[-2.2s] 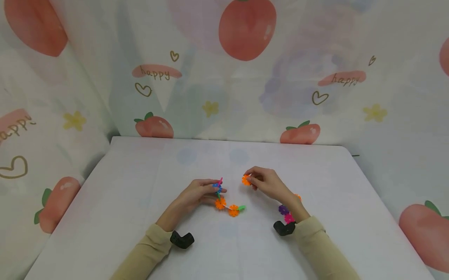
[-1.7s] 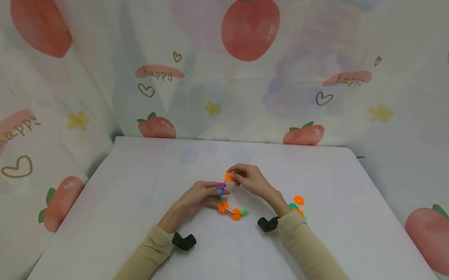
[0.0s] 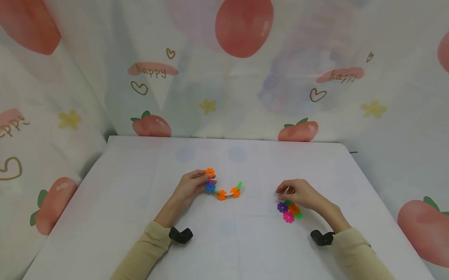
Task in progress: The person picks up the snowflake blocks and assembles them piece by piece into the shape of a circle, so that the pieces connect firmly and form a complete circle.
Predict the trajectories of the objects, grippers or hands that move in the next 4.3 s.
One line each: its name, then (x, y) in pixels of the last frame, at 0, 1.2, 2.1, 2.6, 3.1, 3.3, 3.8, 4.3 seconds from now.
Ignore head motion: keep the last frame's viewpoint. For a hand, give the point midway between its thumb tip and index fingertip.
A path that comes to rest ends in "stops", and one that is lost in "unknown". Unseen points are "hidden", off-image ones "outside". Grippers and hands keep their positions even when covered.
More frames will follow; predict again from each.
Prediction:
chain of linked snowflake blocks: (222, 195) (220, 202) (220, 208) (220, 207) (218, 202) (218, 201) (224, 203) (226, 204)
orange snowflake block: (210, 173) (212, 178) (215, 181) (214, 180) (210, 176) (209, 176) (211, 180) (210, 183)
purple snowflake block: (282, 207) (259, 187) (227, 178) (220, 178) (216, 170) (214, 172) (215, 173) (214, 175)
right hand: (285, 195) (267, 187) (236, 178) (229, 177) (231, 168) (243, 168) (276, 183) (298, 200)

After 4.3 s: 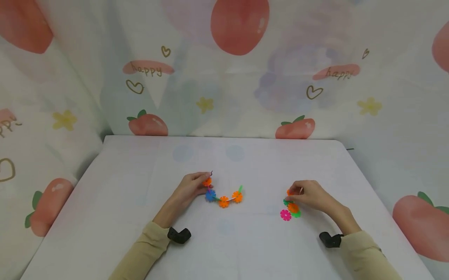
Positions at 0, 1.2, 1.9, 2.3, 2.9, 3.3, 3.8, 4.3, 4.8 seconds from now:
dark green snowflake block: (287, 201) (278, 194) (242, 176) (229, 173) (219, 171) (218, 174) (212, 168) (211, 173) (211, 175)
right hand: (295, 197) (285, 193) (250, 175) (238, 172) (227, 170) (225, 172) (231, 166) (260, 174) (287, 184)

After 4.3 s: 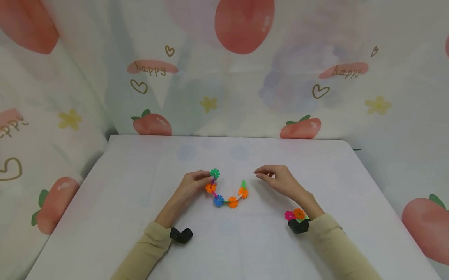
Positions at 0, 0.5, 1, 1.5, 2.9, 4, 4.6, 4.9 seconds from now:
purple snowflake block: (213, 180) (213, 181) (214, 182) (214, 181) (215, 185) (208, 187) stops
dark green snowflake block: (215, 173) (215, 175) (215, 176) (216, 175) (218, 177) (210, 181) stops
orange snowflake block: (296, 195) (296, 195) (296, 193) (278, 186) (224, 176) (214, 174) stops
right hand: (264, 175) (291, 185) (303, 194) (286, 184) (233, 175) (272, 184) (293, 211) (293, 212)

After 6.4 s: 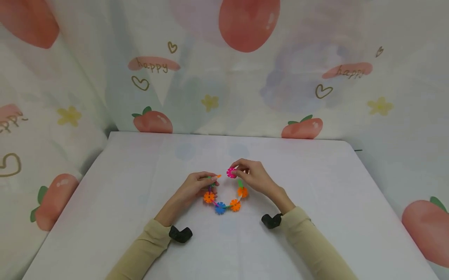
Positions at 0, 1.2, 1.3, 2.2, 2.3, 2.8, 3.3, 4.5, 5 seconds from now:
chain of linked snowflake blocks: (235, 205) (236, 204) (236, 204) (237, 197) stops
orange snowflake block: (218, 177) (211, 173) (212, 173) (210, 177) (210, 178) (209, 178) (209, 180) hidden hidden
pink snowflake block: (232, 173) (214, 166) (213, 166) (212, 171) stops
orange snowflake block: (305, 219) (305, 219) (305, 219) (305, 219) (305, 223) (299, 218) (284, 203) (224, 171) (221, 169)
left hand: (226, 177) (221, 171) (220, 171) stops
right hand: (241, 171) (246, 170) (252, 172) (302, 211) (304, 216) (303, 217) (289, 202) (235, 173) (231, 172)

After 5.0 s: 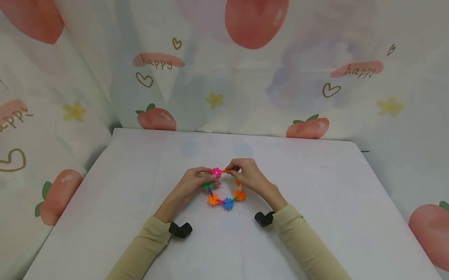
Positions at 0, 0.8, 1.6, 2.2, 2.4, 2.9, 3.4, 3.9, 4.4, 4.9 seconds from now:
orange snowflake block: (213, 200) (215, 202) (216, 206) stops
purple snowflake block: (210, 192) (212, 195) (212, 200) (212, 201) stops
dark green snowflake block: (208, 186) (210, 188) (207, 193) (207, 194) stops
pink snowflake block: (216, 173) (217, 173) (214, 181) stops
orange snowflake block: (225, 170) (224, 171) (220, 176) (219, 175) stops
light green snowflake block: (303, 220) (303, 220) (303, 220) (303, 220) (301, 224) (298, 222) (282, 203) (256, 186) (234, 178) (225, 175)
right hand: (235, 172) (232, 172) (276, 187) (300, 212) (306, 218) (302, 220) (287, 202) (263, 186) (243, 175) (233, 172)

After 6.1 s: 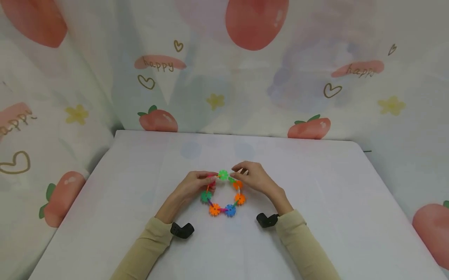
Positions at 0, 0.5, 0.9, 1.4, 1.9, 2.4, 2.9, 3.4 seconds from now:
chain of linked snowflake blocks: (240, 199) (240, 197) (241, 198) (243, 198) (250, 189) (246, 199) (244, 176) (244, 175)
orange snowflake block: (215, 210) (217, 209) (218, 211) (221, 213) (229, 203) stops
purple snowflake block: (210, 204) (212, 203) (212, 205) (215, 208) (222, 197) stops
dark green snowflake block: (206, 198) (206, 197) (207, 199) (207, 201) (215, 191) stops
orange snowflake block: (208, 189) (208, 189) (208, 190) (210, 192) (217, 182) (219, 182) stops
pink snowflake block: (212, 183) (212, 183) (212, 185) (215, 187) (220, 173) stops
orange snowflake block: (217, 178) (217, 178) (217, 179) (219, 182) (226, 172) stops
light green snowflake block: (223, 175) (222, 175) (223, 176) (225, 179) (233, 171) stops
right hand: (238, 173) (240, 179) (239, 179) (240, 180) (247, 172) (243, 181) (234, 198) (233, 196)

